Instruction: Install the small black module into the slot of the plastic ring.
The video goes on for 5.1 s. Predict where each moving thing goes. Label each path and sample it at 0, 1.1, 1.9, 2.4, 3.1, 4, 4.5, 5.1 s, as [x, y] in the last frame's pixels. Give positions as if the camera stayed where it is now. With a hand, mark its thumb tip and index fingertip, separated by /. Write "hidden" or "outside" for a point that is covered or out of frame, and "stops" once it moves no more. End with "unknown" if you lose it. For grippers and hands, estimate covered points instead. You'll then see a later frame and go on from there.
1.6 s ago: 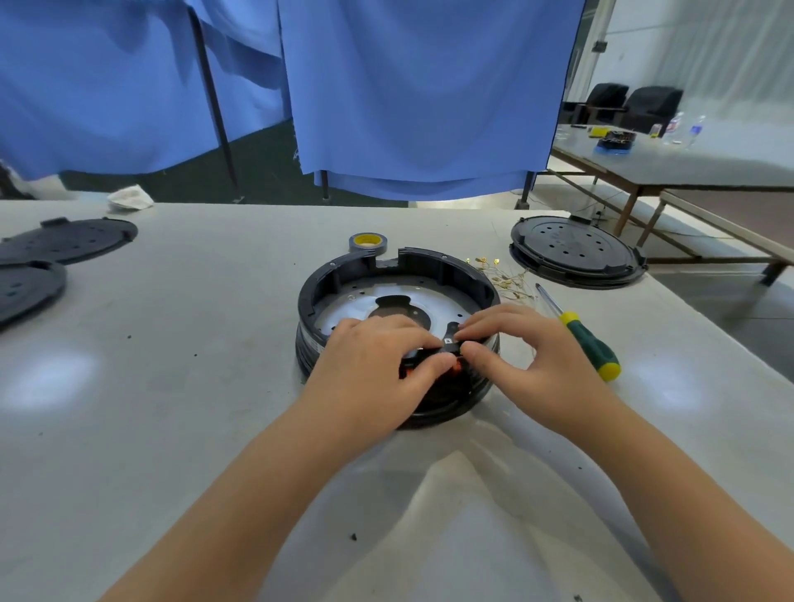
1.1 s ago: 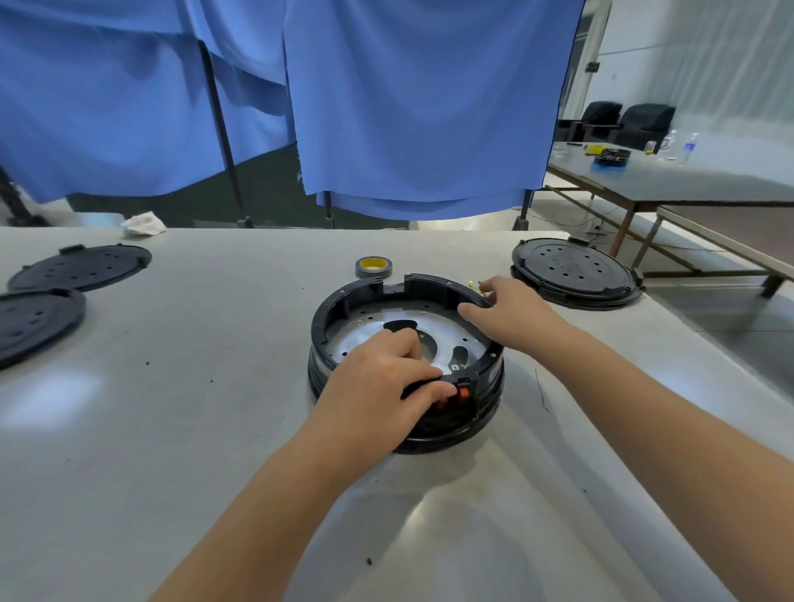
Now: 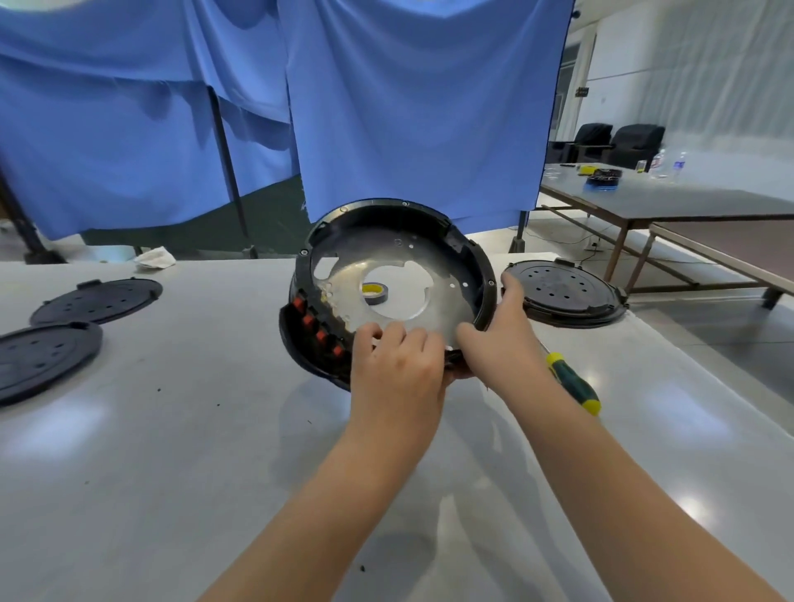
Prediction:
black plastic ring housing with metal plate: [391, 293] [394, 403] stops
small black module: hidden [473, 325] [474, 325] [477, 305] [470, 325] [476, 344] stops
left hand: [443, 380]/[426, 376] [402, 474]/[375, 441] [488, 436]/[465, 421] [495, 429]/[466, 419] [485, 335]/[463, 317] [476, 336]/[474, 340] [468, 340]/[474, 334] [483, 353]/[475, 333]
right hand: [466, 329]/[502, 267] [478, 359]/[487, 343] [467, 331]/[466, 312] [477, 301]/[475, 293] [480, 333]/[472, 323] [488, 334]/[481, 318] [484, 352]/[479, 323] [481, 354]/[477, 333]

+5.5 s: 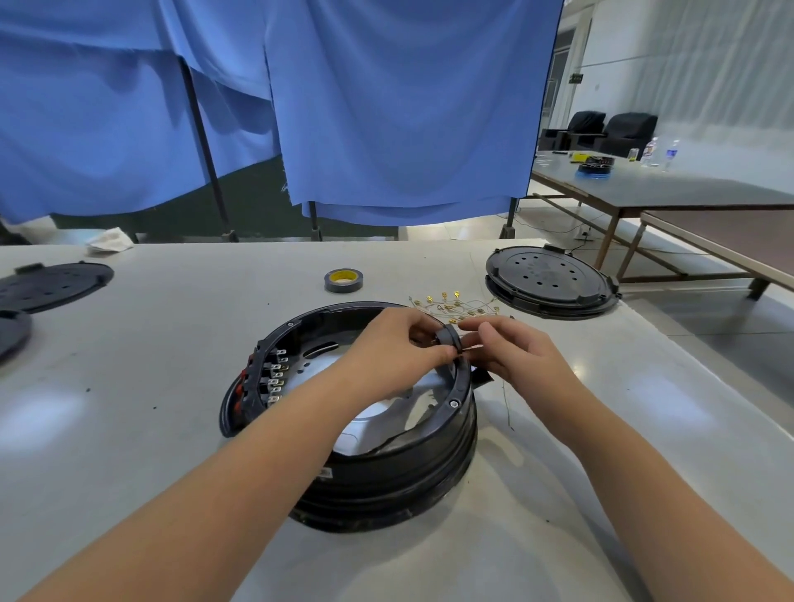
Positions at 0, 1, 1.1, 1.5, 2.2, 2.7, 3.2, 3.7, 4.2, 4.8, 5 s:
left hand: [455, 349]/[454, 336] [453, 351]/[457, 326] [451, 351]/[455, 324] [450, 348]/[455, 320] [452, 346]/[455, 330] stops
right hand: [478, 329]/[458, 325] [459, 335]/[454, 325] [460, 335]/[456, 326] [462, 338]/[459, 328] [457, 328]/[456, 334] [458, 323]/[445, 316] [453, 323]/[438, 323] [457, 321]/[439, 324] [450, 320]/[446, 338] [449, 342]/[441, 326] [448, 343]/[442, 329]

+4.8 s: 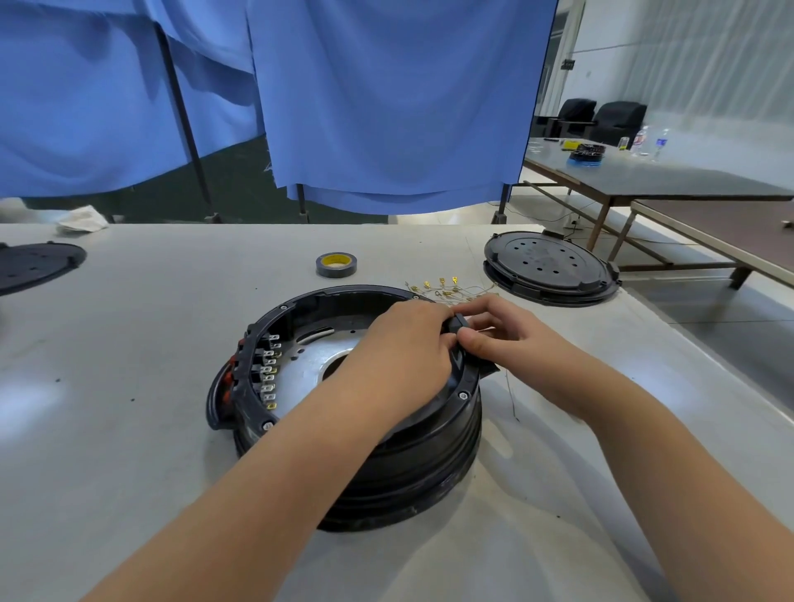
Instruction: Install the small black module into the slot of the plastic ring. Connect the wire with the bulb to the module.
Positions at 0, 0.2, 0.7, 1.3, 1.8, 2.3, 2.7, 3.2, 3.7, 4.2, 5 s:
black plastic ring housing with metal plate: [352, 401] [352, 401] [352, 401] [352, 401] [352, 401] [352, 401] [352, 401] [352, 401] [361, 398] [361, 398] [376, 409]
small black module: [454, 325] [454, 325] [450, 327] [444, 323] [441, 333] [443, 332] [443, 327] [446, 329] [439, 342] stops
white wire with brass terminals and bulb: hidden hidden hidden hidden hidden hidden hidden hidden hidden [459, 308] [427, 228]
left hand: [455, 326]/[455, 323] [456, 325]/[457, 321] [453, 327]/[457, 324] [454, 326]/[451, 334] [454, 332]/[444, 335] [451, 339]/[449, 332] [449, 343]/[438, 338] [447, 339]/[438, 338] [339, 282]/[343, 269] [276, 320]/[301, 292] [292, 316]/[305, 293]
right hand: [453, 329]/[444, 312] [451, 330]/[446, 316] [445, 309]/[448, 323] [443, 307]/[440, 327] [450, 325]/[447, 337] [448, 333]/[447, 333] [447, 333]/[447, 329] [445, 334]/[446, 327] [494, 309]/[490, 302] [489, 312]/[478, 313] [491, 207]/[483, 203]

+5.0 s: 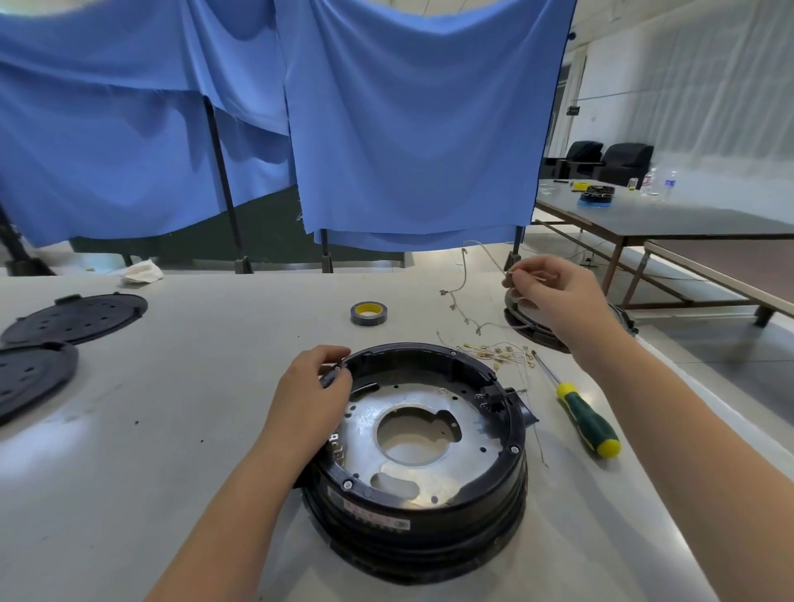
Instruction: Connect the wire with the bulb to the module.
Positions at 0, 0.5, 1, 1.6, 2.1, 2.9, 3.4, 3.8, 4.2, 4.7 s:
black plastic ring housing with metal plate: [414, 453] [411, 455] [411, 455] [411, 455] [411, 455] [429, 457] [446, 469] stops
white wire with brass terminals and bulb: [459, 292] [393, 318] [382, 332] [391, 366] [392, 391] [385, 458] [427, 478] [424, 493] [433, 496] [409, 449]
left hand: [342, 368]/[353, 347] [378, 361]/[374, 339] [369, 359]/[361, 355] [371, 367]/[362, 360] [371, 380]/[367, 359] [347, 371]/[357, 366] [360, 378]/[372, 372] stops
right hand: [514, 274]/[508, 272] [469, 306]/[465, 302] [464, 323]/[450, 307] [402, 316]/[392, 336] [365, 395]/[370, 382] [365, 460]/[364, 462] [384, 470]/[388, 475] [379, 473]/[380, 477] [381, 477]/[376, 482] [396, 430]/[397, 412]

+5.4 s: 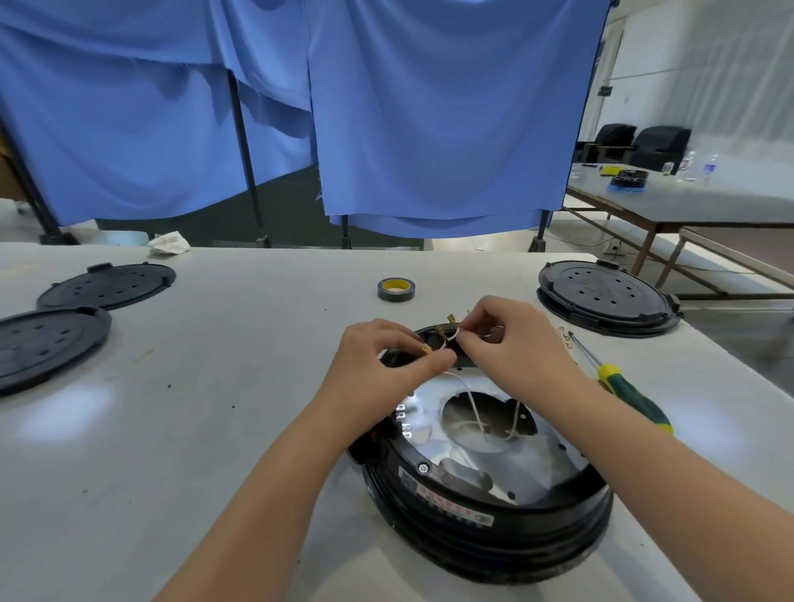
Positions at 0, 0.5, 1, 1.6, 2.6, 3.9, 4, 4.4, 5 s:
white wire with brass terminals and bulb: [459, 376] [445, 377] [452, 395] [445, 395] [448, 353] [442, 431] stops
left hand: [453, 352]/[438, 358] [447, 349]/[450, 359] [457, 375]/[454, 380] [443, 349]/[440, 349] [393, 313]/[414, 326] [384, 319]/[409, 312] [387, 320]/[408, 307] [389, 338]/[413, 321] [385, 346]/[411, 324]
right hand: [461, 330]/[462, 334] [451, 332]/[444, 326] [432, 345]/[435, 326] [434, 328]/[441, 329] [437, 275]/[444, 279] [406, 390]/[405, 393] [405, 388]/[404, 391] [404, 387]/[405, 391] [402, 384]/[400, 384]

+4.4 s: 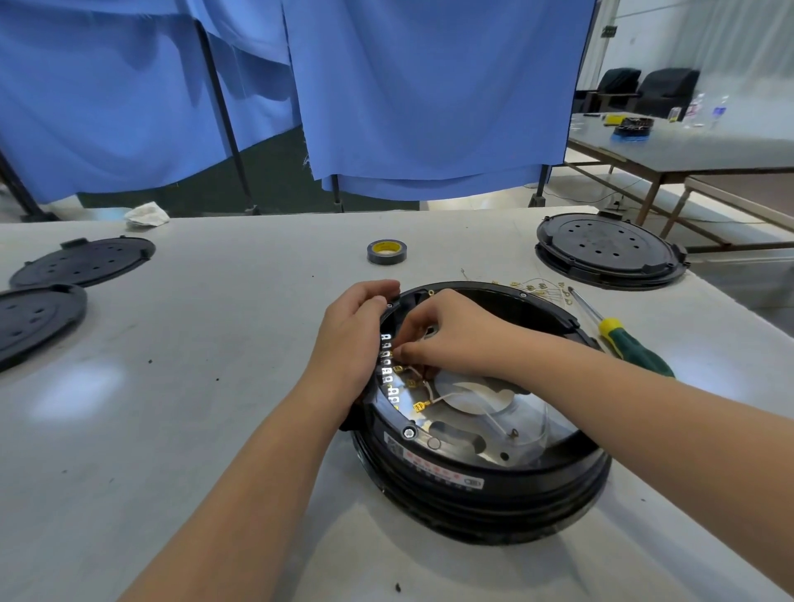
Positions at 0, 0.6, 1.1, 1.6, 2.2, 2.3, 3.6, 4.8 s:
white wire with brass terminals and bulb: [433, 396] [432, 393] [435, 394] [429, 400] [432, 399] [431, 399] [434, 406] [423, 411]
left hand: [375, 300]/[401, 282] [372, 309]/[399, 285] [371, 317]/[381, 292] [363, 336]/[389, 307] [365, 335]/[392, 306] [366, 335]/[389, 304] [370, 339]/[388, 304] [374, 342]/[400, 311]
right hand: [394, 351]/[394, 356] [392, 348]/[389, 348] [401, 362]/[390, 364] [390, 373]/[394, 370] [398, 371]/[389, 369] [395, 369]/[390, 368] [389, 368]/[392, 379] [395, 365]/[401, 375]

